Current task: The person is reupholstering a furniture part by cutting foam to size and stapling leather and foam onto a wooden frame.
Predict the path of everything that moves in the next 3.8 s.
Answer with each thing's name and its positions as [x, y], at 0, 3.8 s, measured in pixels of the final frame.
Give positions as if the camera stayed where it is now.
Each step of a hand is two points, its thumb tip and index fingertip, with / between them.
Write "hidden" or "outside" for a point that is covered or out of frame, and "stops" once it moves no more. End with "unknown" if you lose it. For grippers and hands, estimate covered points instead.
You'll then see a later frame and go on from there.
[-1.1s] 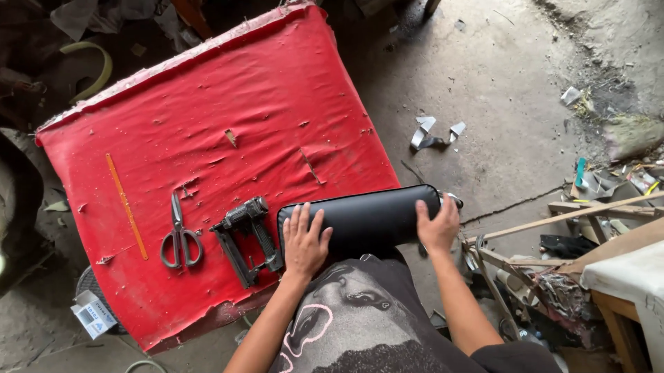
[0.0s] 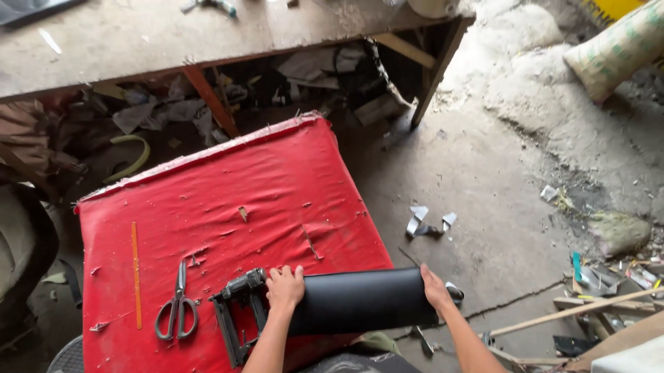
black leather padded cushion: [361, 300] [175, 21]
left hand: [300, 266]/[290, 272] [237, 66]/[241, 71]

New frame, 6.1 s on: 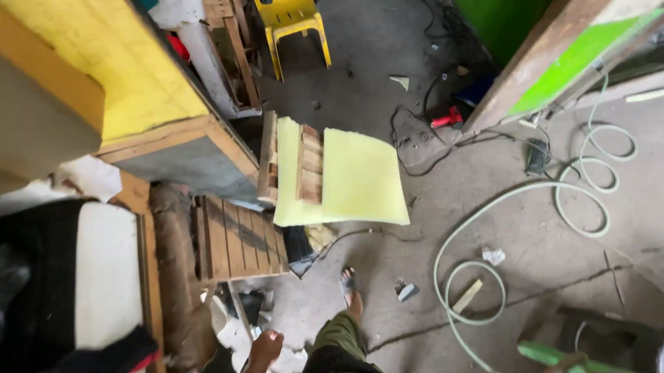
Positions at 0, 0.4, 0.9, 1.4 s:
rectangular yellow foam sheet: [363, 176] [363, 176] [363, 176] [387, 153]
wooden plank panel: [309, 164] [309, 164] [309, 156] [352, 144]
left hand: [282, 331]/[277, 334] [302, 205]/[298, 207] [328, 167]/[299, 171] [361, 155]/[357, 159]

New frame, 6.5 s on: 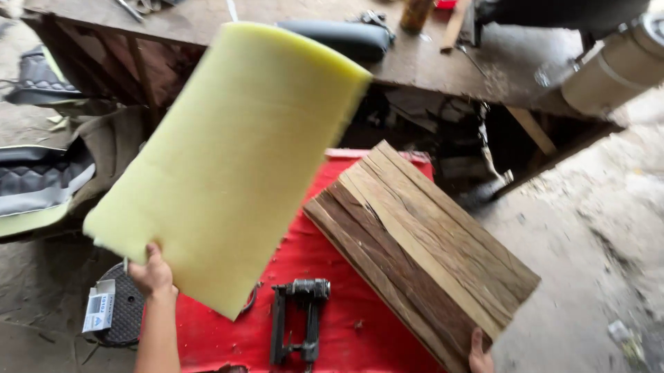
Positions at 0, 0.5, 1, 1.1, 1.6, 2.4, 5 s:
rectangular yellow foam sheet: [233, 166] [212, 210] [217, 213] [218, 211] [229, 202] stops
wooden plank panel: [420, 254] [416, 275] [407, 280] [409, 285] [411, 280] [378, 281] hidden
black pneumatic staple gun: [299, 319] [299, 319] [299, 319] [299, 319] [299, 311] [272, 324] hidden
left hand: [151, 241]/[142, 245] [155, 272]/[123, 287] [177, 288]/[144, 296] [187, 295]/[167, 296] [310, 339]/[312, 313] [306, 354]/[295, 327] unknown
right hand: [477, 327]/[491, 349] [476, 353]/outside [452, 371]/outside outside outside outside unknown

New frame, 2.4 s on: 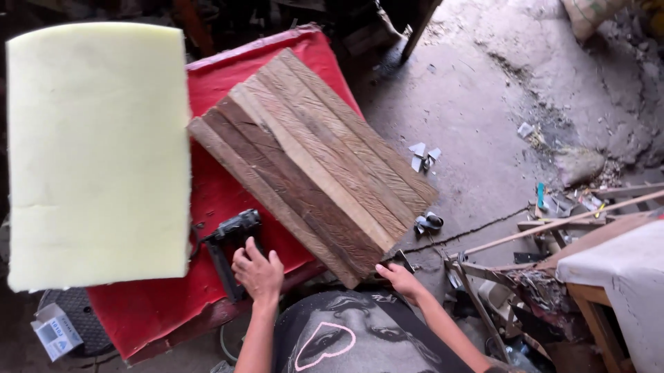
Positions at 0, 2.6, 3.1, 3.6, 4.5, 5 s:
wooden plank panel: [313, 166] hidden [335, 193] stops
irregular yellow foam offcut with long arms: hidden hidden hidden outside [349, 113] [301, 117]

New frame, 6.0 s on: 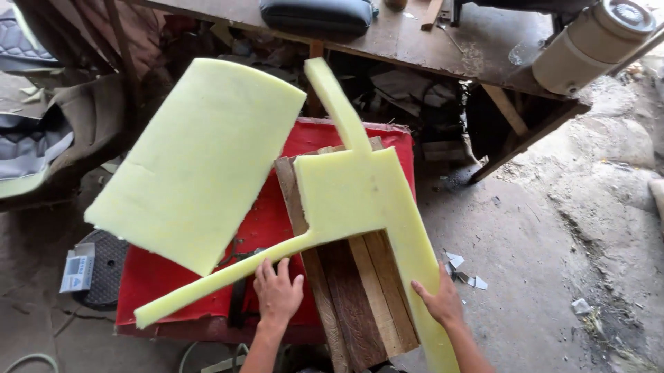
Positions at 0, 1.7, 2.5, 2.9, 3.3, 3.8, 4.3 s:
rectangular yellow foam sheet: [199, 164] [199, 164] [249, 90] [218, 119] [199, 152] [207, 164] [207, 164]
irregular yellow foam offcut with long arms: [353, 195] [259, 202] [259, 202] [259, 202] [259, 202] [259, 202] [349, 190]
orange hacksaw blade: hidden hidden [205, 187] [205, 187] [159, 234] [91, 305] [131, 363]
pale coiled air hose: [192, 354] outside outside outside stops
left hand: [301, 278]/[286, 261] [152, 369]/[151, 367] [122, 364]/[125, 358] [178, 219]/[173, 218] [186, 224]/[187, 218] [83, 334]/[92, 330] outside
right hand: [411, 282]/[440, 260] [211, 233]/[231, 236] [198, 140]/[202, 121] [187, 192]/[190, 161] [163, 221]/[158, 188] [158, 251]/[157, 218] [401, 268]/[432, 260]

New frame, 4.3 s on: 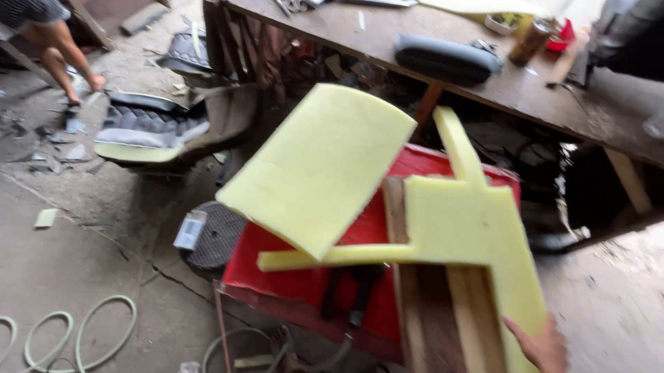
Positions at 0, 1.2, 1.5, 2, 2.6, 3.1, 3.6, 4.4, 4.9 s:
irregular yellow foam offcut with long arms: [462, 223] [487, 230] [486, 227] [466, 222] [466, 222] [465, 224] [462, 224] [471, 225] [488, 222]
orange hacksaw blade: [222, 329] [426, 334] [453, 319] [437, 211] [442, 211] [442, 214] [439, 252] [442, 287] [420, 323]
left hand: [226, 350]/[224, 350] outside outside/[447, 364] [440, 259]/[433, 236] [445, 261]/[438, 236] [445, 258]/[437, 234] [443, 295]/[435, 270] [449, 341]/[441, 313] outside
right hand: [504, 319]/[540, 321] [532, 344]/[535, 318] [521, 277]/[529, 253] [440, 211]/[437, 197] [439, 212]/[434, 198] [437, 215]/[433, 200] [436, 216]/[434, 200] [442, 214]/[439, 195] [507, 267]/[526, 245]

